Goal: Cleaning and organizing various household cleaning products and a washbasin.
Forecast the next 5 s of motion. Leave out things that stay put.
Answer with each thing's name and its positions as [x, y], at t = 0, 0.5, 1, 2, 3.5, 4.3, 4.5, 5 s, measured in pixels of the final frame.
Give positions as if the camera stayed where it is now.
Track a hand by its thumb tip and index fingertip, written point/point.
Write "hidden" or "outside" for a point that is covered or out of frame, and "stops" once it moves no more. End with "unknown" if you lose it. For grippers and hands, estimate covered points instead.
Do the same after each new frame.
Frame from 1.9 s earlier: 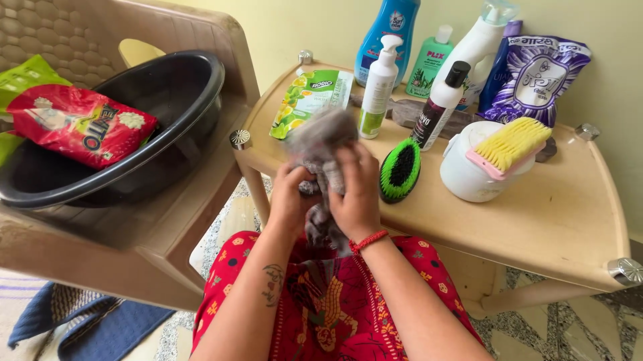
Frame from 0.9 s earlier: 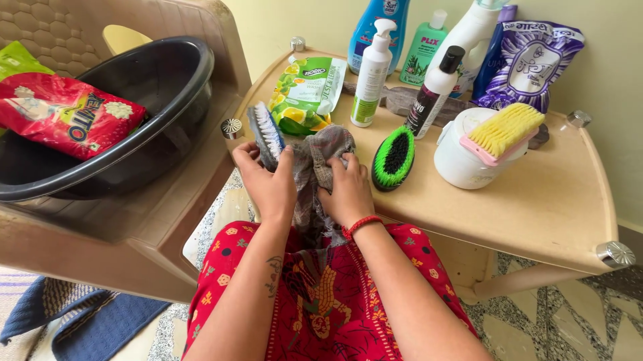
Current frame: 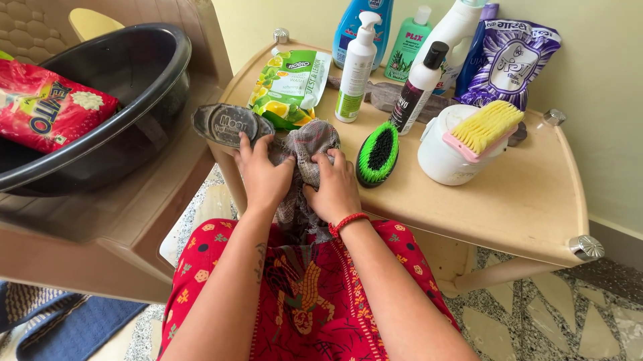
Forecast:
grey checked cloth: [304, 170] [303, 169] [296, 170] [293, 173] [296, 181] [303, 184] [299, 184] [285, 174]
grey oval scrub brush: [231, 125] [232, 108] [231, 112] [239, 116] [239, 124] stops
red and green detergent bag: [45, 103] [45, 103] [45, 103] [45, 103] [45, 103] outside outside outside
left hand: [291, 159]/[270, 137] [276, 159]/[274, 141] [258, 149]/[237, 132] [251, 148]/[209, 117] [132, 173]/[111, 171] [62, 128]/[32, 164] [52, 121]/[38, 143] [40, 121]/[14, 134]
right hand: [307, 189]/[315, 159] [307, 188]/[315, 158] [307, 186]/[316, 158] [307, 187]/[315, 160] [305, 190]/[315, 165] [311, 195]/[322, 169] [309, 193]/[320, 168] [293, 176]/[307, 159]

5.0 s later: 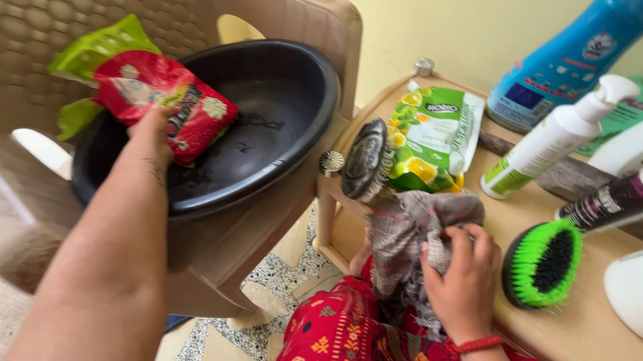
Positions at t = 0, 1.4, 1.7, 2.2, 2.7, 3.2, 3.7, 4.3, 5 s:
grey checked cloth: [414, 241] [409, 226] [408, 226] [406, 227] [409, 236] [413, 247] [417, 261] [490, 299] [490, 299]
red and green detergent bag: [151, 90] [154, 91] [157, 93] [164, 96] [220, 105] [209, 119] [213, 43] outside outside
left hand: [172, 112]/[147, 118] [158, 109]/[130, 106] [157, 91]/[125, 100] [158, 98]/[152, 93] [206, 118]/[201, 108] [194, 127]/[184, 125] outside [567, 292]/[521, 277] outside
right hand: [424, 247]/[449, 232] [407, 245]/[434, 222] [407, 245]/[435, 223] [403, 245]/[435, 223] [407, 253]/[439, 231] [413, 266]/[444, 242] [421, 277]/[449, 251] outside outside

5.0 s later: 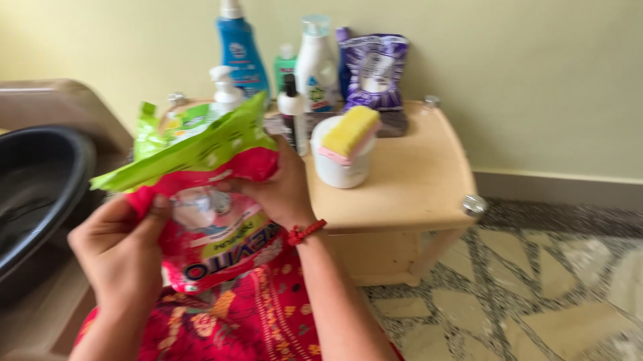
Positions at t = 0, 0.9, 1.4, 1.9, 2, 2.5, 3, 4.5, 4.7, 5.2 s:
grey checked cloth: [227, 213] [227, 213] [227, 213] [227, 213] [227, 213] [227, 213] [227, 213] [227, 213] [227, 213] [203, 208]
red and green detergent bag: [206, 201] [346, 169] [357, 153] [369, 147] [369, 143] [386, 123] [395, 109] [374, 124] [368, 124] [368, 124]
left hand: [166, 197]/[166, 199] [343, 157]/[343, 157] [356, 158]/[355, 159] [377, 156]/[377, 156] [382, 149]/[381, 144] [403, 144]/[404, 131] [422, 164]/[416, 123] [275, 194]/[261, 175] [232, 202]/[216, 184] [202, 213]/[180, 200]
right hand: [221, 183]/[241, 139] [382, 143]/[418, 126] [380, 140]/[432, 129] [418, 154]/[420, 153] [418, 165]/[421, 163] [416, 165]/[426, 159] [396, 160]/[426, 157] [359, 155]/[392, 134] [291, 155]/[314, 125] [210, 219]/[217, 187]

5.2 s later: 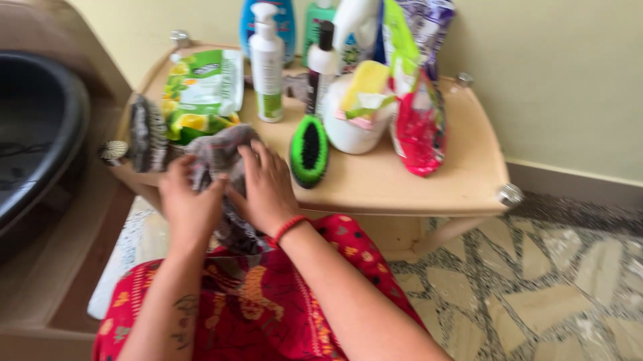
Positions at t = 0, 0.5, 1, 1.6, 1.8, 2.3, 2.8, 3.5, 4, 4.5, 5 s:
grey checked cloth: [223, 170] [233, 167] [247, 166] [228, 163] [236, 162] [214, 165] [212, 179] [240, 192] [241, 192] [241, 186] [247, 193]
black plastic basin: [25, 150] [25, 150] [25, 150] [25, 150] [25, 150] [25, 150] [25, 150] outside outside outside outside
left hand: [221, 177]/[194, 158] [221, 175]/[202, 156] [257, 178]/[224, 150] [205, 141]/[223, 136] [219, 146]/[227, 138] [213, 150]/[222, 139] [182, 153]/[216, 149] outside [34, 218]/[33, 222] [34, 245]/[31, 247] [13, 281]/[24, 279]
right hand: [233, 185]/[245, 149] [255, 181]/[238, 157] [268, 154]/[265, 135] [217, 171]/[220, 122] [232, 168]/[227, 124] [218, 174]/[222, 132] [205, 194]/[201, 139] [231, 194]/[241, 147] [241, 202]/[245, 142] [239, 203]/[254, 147] [260, 169]/[269, 138]

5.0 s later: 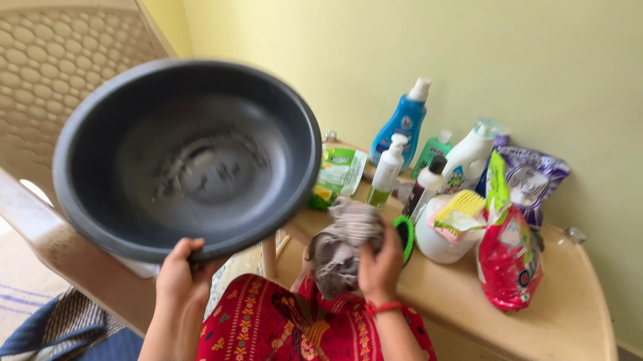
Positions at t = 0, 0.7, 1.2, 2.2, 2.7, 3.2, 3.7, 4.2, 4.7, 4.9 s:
grey checked cloth: [344, 246] [318, 189] outside outside outside outside [283, 326] [324, 334] outside [311, 322]
black plastic basin: [189, 160] [190, 247] [258, 332] outside outside outside outside outside outside outside
left hand: [195, 240]/[199, 242] [120, 298]/[120, 299] [113, 321]/[103, 322] [250, 225]/[237, 136] [255, 229]/[244, 150] [263, 235]/[243, 152] [273, 239]/[250, 156] [267, 241]/[253, 160] [258, 236]/[284, 185] [260, 240]/[289, 191]
right hand: [361, 233]/[375, 214] [365, 161]/[421, 76] outside outside outside/[222, 325] outside [278, 347]/[270, 309] [332, 301]/[328, 258] outside [319, 300]/[314, 264]

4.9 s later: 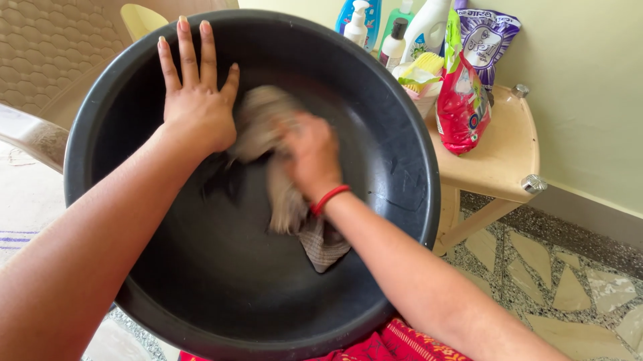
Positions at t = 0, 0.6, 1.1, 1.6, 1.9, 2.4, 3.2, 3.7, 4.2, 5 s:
grey checked cloth: [281, 170] [272, 193] [317, 239] [321, 166] [313, 271] [234, 186] [205, 204] [245, 153] [356, 176] [222, 265]
black plastic basin: [252, 186] [248, 184] [243, 179] [237, 183] [235, 184] [232, 184] [240, 184] [238, 181] [237, 184] [233, 183]
left hand: [220, 109]/[235, 60] [238, 131]/[267, 79] [242, 169]/[240, 151] [241, 174]/[234, 153] [238, 157]/[232, 139] [258, 105]/[253, 97] [242, 147]/[236, 94] [255, 133]/[255, 98] [254, 165]/[251, 130] [271, 146]/[269, 115]
right hand: [286, 155]/[272, 119] [251, 182]/[230, 149] [338, 224]/[306, 231] [326, 170]/[328, 148] [295, 262]/[299, 242] [258, 134]/[239, 139] [246, 257]/[197, 222] [253, 187]/[233, 159] [321, 202]/[323, 194] [227, 199]/[216, 204]

